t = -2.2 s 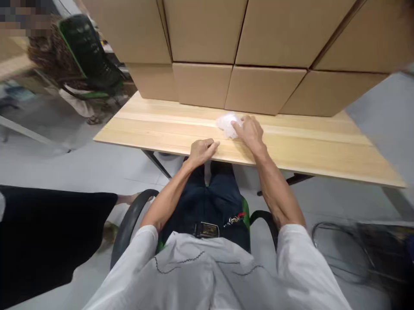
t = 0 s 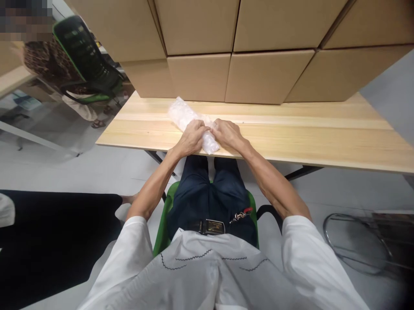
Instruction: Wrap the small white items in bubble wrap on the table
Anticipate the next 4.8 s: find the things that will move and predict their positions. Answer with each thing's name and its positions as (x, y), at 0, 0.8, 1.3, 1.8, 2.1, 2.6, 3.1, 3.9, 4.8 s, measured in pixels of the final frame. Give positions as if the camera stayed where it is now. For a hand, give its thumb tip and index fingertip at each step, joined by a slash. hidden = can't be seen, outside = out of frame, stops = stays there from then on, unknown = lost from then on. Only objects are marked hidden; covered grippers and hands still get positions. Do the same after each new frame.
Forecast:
translucent bubble wrap sheet: (193, 123) (218, 119) (234, 117) (231, 115) (235, 114) (237, 117) (247, 117) stops
small white rounded item: hidden hidden hidden hidden hidden (200, 137) (198, 138) (196, 137) (224, 141)
left hand: (200, 138)/(209, 130) (204, 141)/(216, 134) (219, 131)/(233, 127) (202, 140)/(209, 138) (226, 129)/(230, 128) (198, 139)/(204, 134) (200, 142)/(204, 135) (197, 140)/(199, 135) (228, 158)/(225, 130)
right hand: (213, 129)/(213, 128) (240, 111)/(240, 115) (252, 116)/(253, 110) (235, 130)/(233, 123) (239, 129)/(237, 124) (255, 127)/(254, 126) (241, 132)/(237, 126) (233, 145)/(224, 138) (234, 155)/(229, 134)

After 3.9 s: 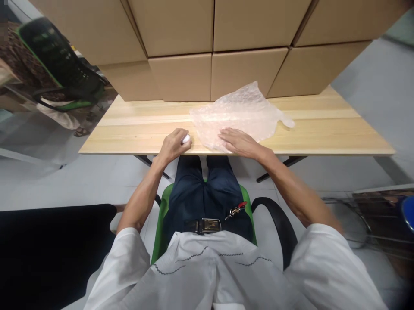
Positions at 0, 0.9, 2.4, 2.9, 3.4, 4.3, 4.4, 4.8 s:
translucent bubble wrap sheet: (237, 117) (234, 117) (223, 115) (227, 114) (224, 115) (224, 112) (224, 114) (223, 116)
small white rounded item: (186, 139) (213, 140) (230, 141) (232, 142) (234, 142) (233, 139) stops
left hand: (187, 142)/(188, 137) (219, 157)/(213, 130) (230, 146)/(229, 141) (223, 145)/(234, 142) (228, 142)/(231, 144) (225, 139)/(229, 140) (225, 143)/(230, 141) (227, 133)/(231, 135)
right hand: (222, 144)/(213, 137) (223, 153)/(217, 133) (242, 150)/(230, 143) (238, 146)/(232, 146) (243, 141)/(242, 141) (227, 141)/(222, 139) (228, 137)/(222, 137) (234, 136)/(229, 127)

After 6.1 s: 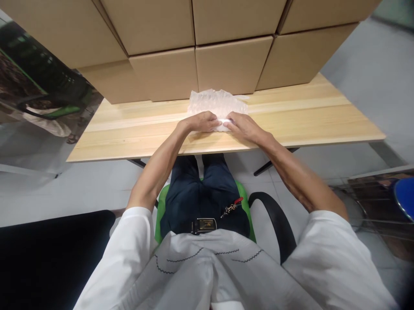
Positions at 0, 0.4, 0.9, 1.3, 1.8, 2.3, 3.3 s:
translucent bubble wrap sheet: (218, 107) (212, 115) (211, 116) (210, 113) (210, 112) (214, 118) (209, 118)
left hand: (219, 123)/(210, 129) (218, 135)/(220, 127) (222, 134)/(220, 127) (219, 129)/(219, 127) (216, 126)/(213, 124) (213, 117)/(206, 123) (216, 127)/(221, 117)
right hand: (223, 125)/(225, 126) (223, 122)/(230, 129) (238, 119)/(235, 123) (223, 135)/(211, 121) (220, 129)/(216, 125) (222, 127)/(217, 122) unknown

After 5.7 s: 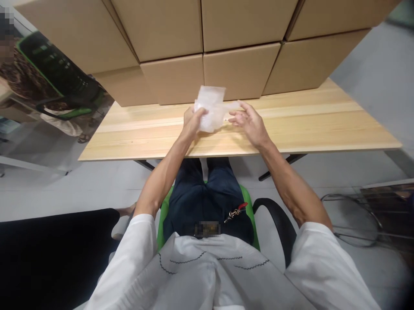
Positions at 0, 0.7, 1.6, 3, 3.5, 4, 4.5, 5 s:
translucent bubble wrap sheet: (210, 109) (195, 117) (200, 123) (196, 120) (196, 120) (196, 120) (192, 115) (197, 118)
left hand: (208, 107)/(203, 112) (194, 111)/(192, 107) (205, 124)/(204, 117) (174, 91)/(174, 98) (144, 118)/(153, 141) (177, 134)/(176, 146) (179, 136)/(180, 145) (192, 133)/(193, 128)
right hand: (229, 115)/(224, 100) (196, 129)/(191, 121) (201, 137)/(198, 123) (219, 123)/(217, 118) (239, 124)/(235, 138) (226, 133)/(227, 141) (181, 132)/(185, 121) (203, 134)/(202, 113)

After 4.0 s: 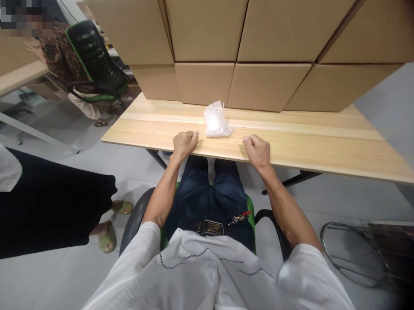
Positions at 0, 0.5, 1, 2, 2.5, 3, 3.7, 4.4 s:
translucent bubble wrap sheet: (216, 121) (213, 117) (217, 120) (225, 130) (227, 132) (218, 130) (231, 128) (233, 128)
left hand: (196, 132)/(192, 143) (197, 133)/(195, 142) (210, 133)/(211, 128) (220, 144)/(231, 138) (230, 140)/(237, 136) (209, 133)/(203, 134) (223, 136)/(225, 138) (203, 131)/(210, 123)
right hand: (244, 139)/(243, 147) (201, 130)/(205, 120) (221, 136)/(223, 116) (243, 133)/(235, 134) (240, 141)/(238, 139) (245, 137)/(241, 135) (236, 138)/(233, 132) (245, 138)/(244, 130)

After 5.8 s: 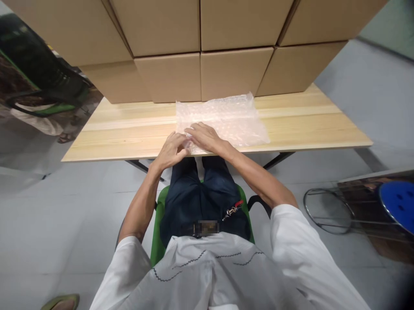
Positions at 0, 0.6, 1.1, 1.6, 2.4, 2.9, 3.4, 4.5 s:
translucent bubble wrap sheet: (223, 122) (249, 139) (240, 141) (224, 133) (232, 125) (220, 117) (225, 113) (206, 118)
small white rounded item: hidden hidden hidden hidden (197, 136) (199, 137) (212, 138) (217, 145)
left hand: (187, 150)/(193, 143) (184, 131)/(185, 128) (216, 157)/(223, 156) unknown
right hand: (191, 137)/(184, 133) (209, 129)/(210, 126) (215, 118)/(216, 114) (230, 122)/(228, 120) (199, 137)/(193, 132) (199, 137)/(193, 131) (210, 139)/(205, 135) (223, 147)/(215, 143)

